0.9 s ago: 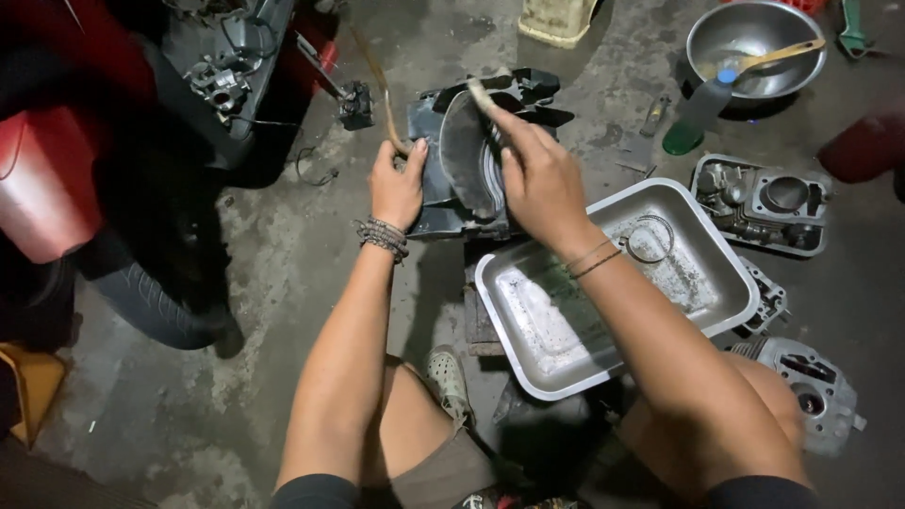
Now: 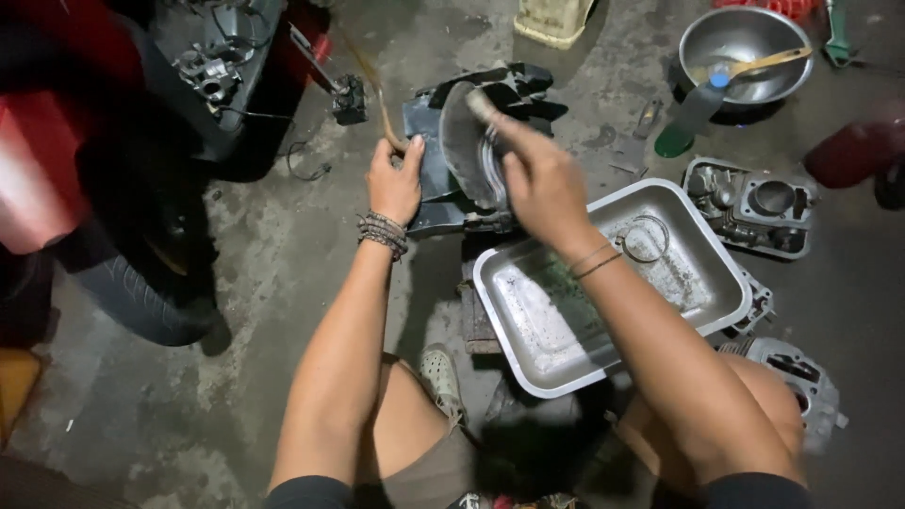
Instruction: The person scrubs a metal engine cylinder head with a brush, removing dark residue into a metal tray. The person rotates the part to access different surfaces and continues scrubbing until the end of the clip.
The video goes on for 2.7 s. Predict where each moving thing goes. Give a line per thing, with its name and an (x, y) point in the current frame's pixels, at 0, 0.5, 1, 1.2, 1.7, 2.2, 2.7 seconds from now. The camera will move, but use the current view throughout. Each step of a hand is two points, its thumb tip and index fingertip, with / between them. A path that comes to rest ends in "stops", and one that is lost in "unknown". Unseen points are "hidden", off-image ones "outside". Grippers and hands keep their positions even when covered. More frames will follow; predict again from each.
small scrubbing brush: (488, 113) (477, 186) (557, 190) (558, 184) (535, 222) (561, 173) (702, 156)
left hand: (419, 139)/(410, 157) (416, 141)/(409, 159) (428, 137)/(417, 152) (421, 139)/(413, 153) (411, 141)/(404, 163) (407, 149)/(404, 168) (395, 151)/(393, 168)
right hand: (510, 162)/(492, 129) (524, 199)/(504, 164) (572, 222)/(550, 193) (562, 228)/(557, 199) (559, 254)/(534, 224) (568, 206)/(553, 172) (697, 177)/(717, 157)

